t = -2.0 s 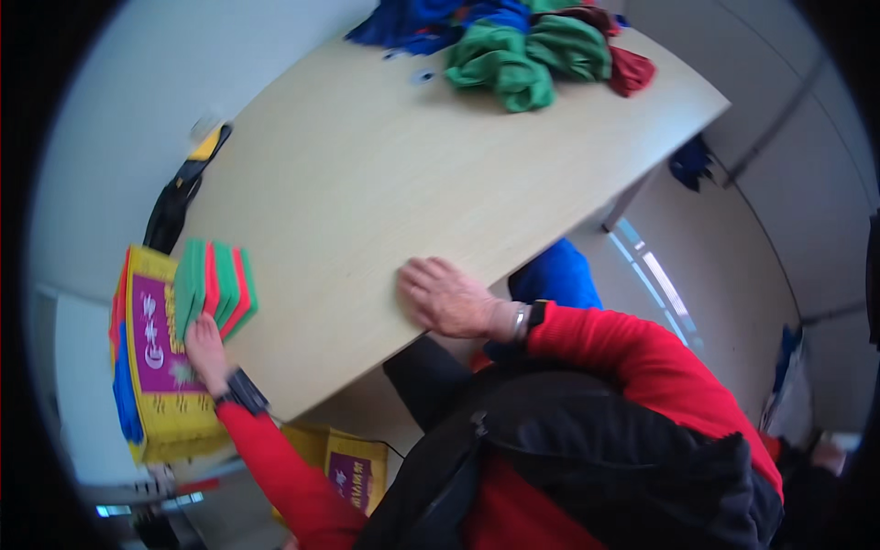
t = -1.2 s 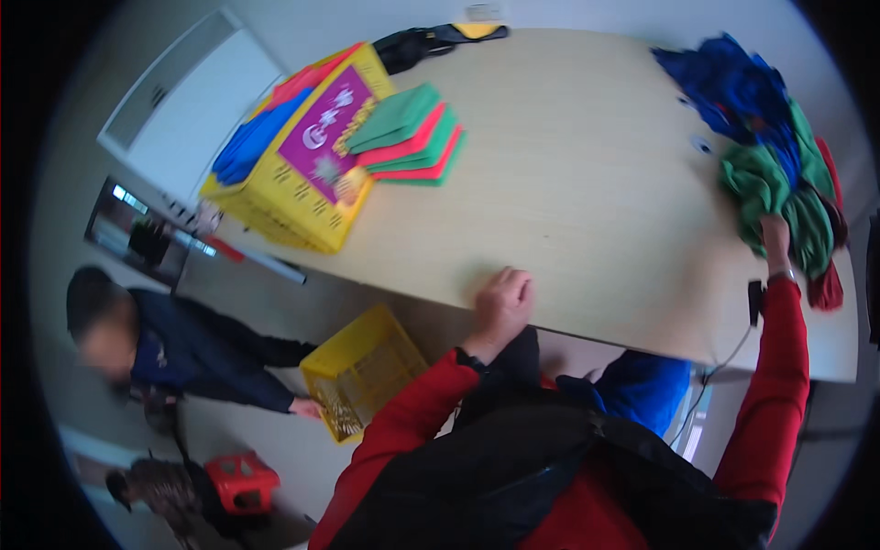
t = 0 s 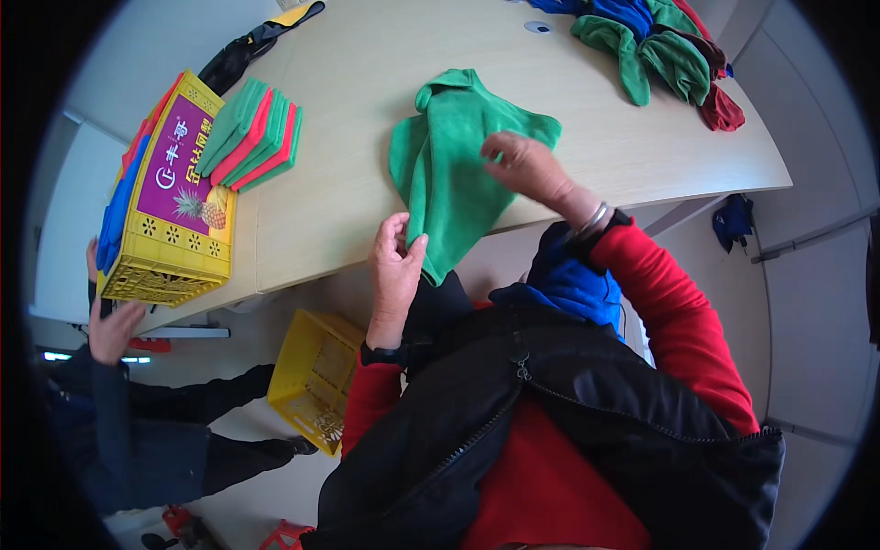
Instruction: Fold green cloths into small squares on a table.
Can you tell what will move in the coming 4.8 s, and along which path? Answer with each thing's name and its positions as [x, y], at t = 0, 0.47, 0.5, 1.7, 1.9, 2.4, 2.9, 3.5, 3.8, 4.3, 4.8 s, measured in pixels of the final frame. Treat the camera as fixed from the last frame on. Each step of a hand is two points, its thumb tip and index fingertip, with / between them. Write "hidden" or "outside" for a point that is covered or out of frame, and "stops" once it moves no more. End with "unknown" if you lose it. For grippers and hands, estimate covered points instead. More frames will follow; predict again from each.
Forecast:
green cloth: [461, 165] [467, 157] [468, 157] [416, 139] [408, 210] [425, 178] [435, 167] [440, 154] [447, 157] [439, 155] [438, 159]
left hand: [425, 234]/[408, 217] [434, 255]/[425, 248] [434, 254]/[428, 248] [325, 192]/[336, 195] [338, 281]/[347, 283] [337, 278]/[328, 276] [477, 296]/[474, 294] [344, 150]/[340, 149] [347, 150]/[348, 148] [326, 164]/[326, 162] [330, 170]/[326, 166]
right hand: [491, 166]/[489, 156] [545, 136]/[551, 128] [546, 135]/[551, 129] [573, 117]/[562, 112] [569, 217]/[563, 213] [532, 196]/[531, 183] [554, 118]/[547, 115] [435, 274]/[420, 249] [430, 275]/[418, 249] [433, 270]/[419, 245] [452, 278]/[423, 263]

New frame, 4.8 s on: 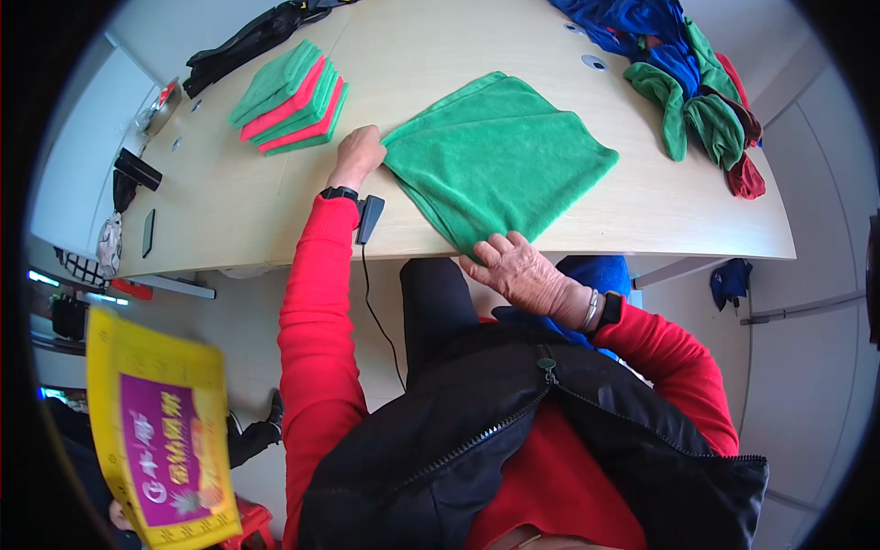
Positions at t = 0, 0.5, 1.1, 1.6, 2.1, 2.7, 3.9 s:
green cloth: [495, 159] [490, 154] [503, 80] [507, 111] [486, 107] [480, 104] [505, 133]
left hand: [376, 144]/[371, 140] [369, 133]/[369, 131] [322, 1]/outside [321, 3]/outside outside outside [413, 184]/[415, 174]
right hand: [491, 279]/[466, 259] [516, 255]/[502, 234] [696, 62]/[684, 44] [740, 79]/[727, 42] [740, 94]/[721, 68] [735, 98]/[734, 91] [618, 189]/[619, 184]

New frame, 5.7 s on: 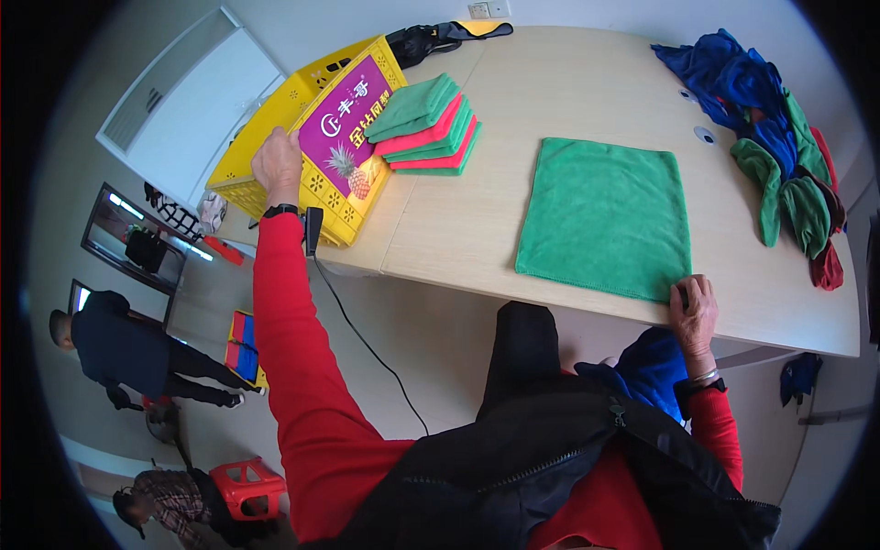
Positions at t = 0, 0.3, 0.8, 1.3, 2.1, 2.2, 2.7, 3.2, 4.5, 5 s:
empty yellow plastic crate with purple label: [316, 142] [312, 138] [322, 124] stops
left hand: [294, 134]/[281, 145] [292, 132]/[278, 138] [613, 234]/[611, 209] unknown
right hand: [679, 291]/[684, 291] [685, 295]/[689, 295] [651, 252]/[658, 228] [697, 239]/[709, 214] [664, 152]/[673, 136] [667, 149]/[677, 135] [659, 153]/[668, 136] [660, 153]/[670, 138] [634, 208]/[643, 182] [693, 230]/[704, 210]

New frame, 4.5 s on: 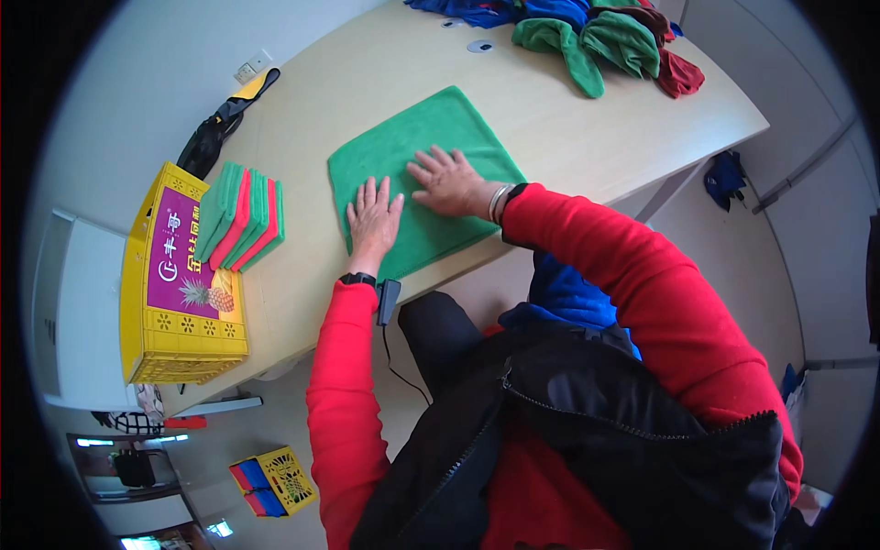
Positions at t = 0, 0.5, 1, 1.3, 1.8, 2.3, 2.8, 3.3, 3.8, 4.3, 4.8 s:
green cloth: [421, 176] [421, 176] [421, 176] [421, 176] [421, 203] [414, 226] [436, 219] [455, 205] stops
right hand: [422, 187]/[421, 156] [498, 163]/[501, 134] [466, 236]/[460, 200] [481, 244]/[473, 207] [507, 238]/[503, 201] [468, 179]/[472, 150] [427, 163]/[427, 138] [416, 152]/[419, 127] [466, 152]/[475, 117] [454, 206]/[460, 169] [490, 204]/[500, 166]

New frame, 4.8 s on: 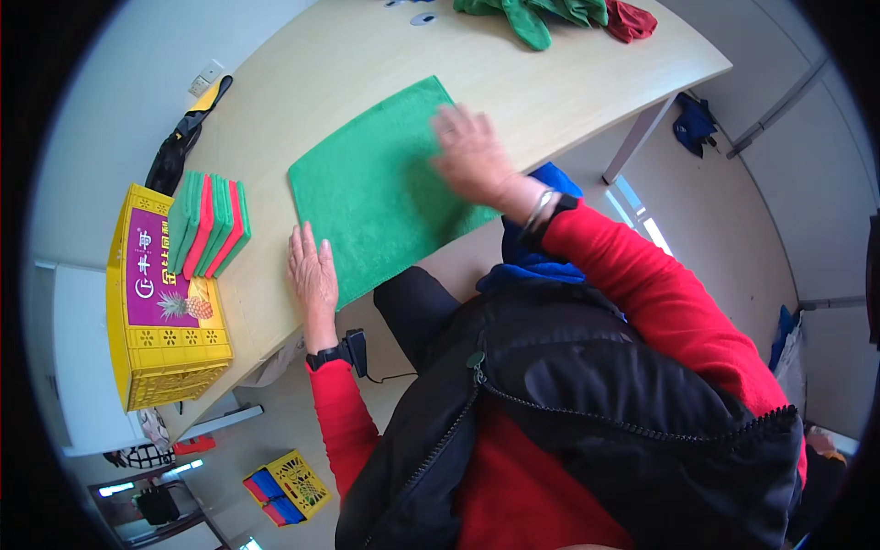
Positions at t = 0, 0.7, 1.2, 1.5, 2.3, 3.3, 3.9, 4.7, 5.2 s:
green cloth: [388, 186] [388, 186] [388, 186] [388, 186] [388, 160] [396, 162] [387, 153] [360, 172] [361, 175]
left hand: [328, 241]/[308, 223] [361, 218]/[337, 202] [385, 219]/[362, 198] [363, 256]/[350, 234] [329, 238]/[327, 237] [343, 258]/[343, 240] [305, 244]/[303, 226] [280, 220]/[282, 223] [297, 229]/[297, 244]
right hand: [431, 165]/[436, 125] [421, 166]/[414, 132] [405, 199]/[392, 165] [465, 170]/[451, 137] [463, 165]/[459, 163] [507, 161]/[496, 149] [441, 181]/[427, 162] [416, 108]/[420, 109] [422, 122]/[432, 124]

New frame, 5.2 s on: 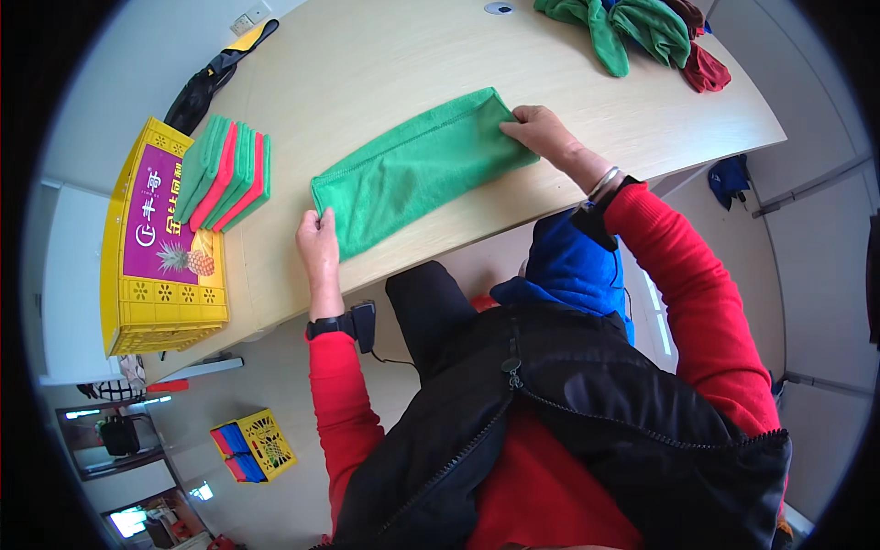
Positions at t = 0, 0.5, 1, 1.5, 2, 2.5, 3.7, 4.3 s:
green cloth: [419, 168] [419, 173] [424, 190] [430, 208] [437, 200] stops
left hand: [330, 208]/[327, 225] [326, 217]/[324, 229] [330, 234]/[323, 245] [331, 257]/[320, 261] [409, 217]/[400, 189] [373, 219]/[349, 196] [354, 252]/[332, 232] [379, 221]/[360, 195]
right hand: [497, 126]/[505, 130] [505, 123]/[515, 124] [520, 147]/[530, 146] [534, 171]/[540, 164] [418, 218]/[410, 188] unknown

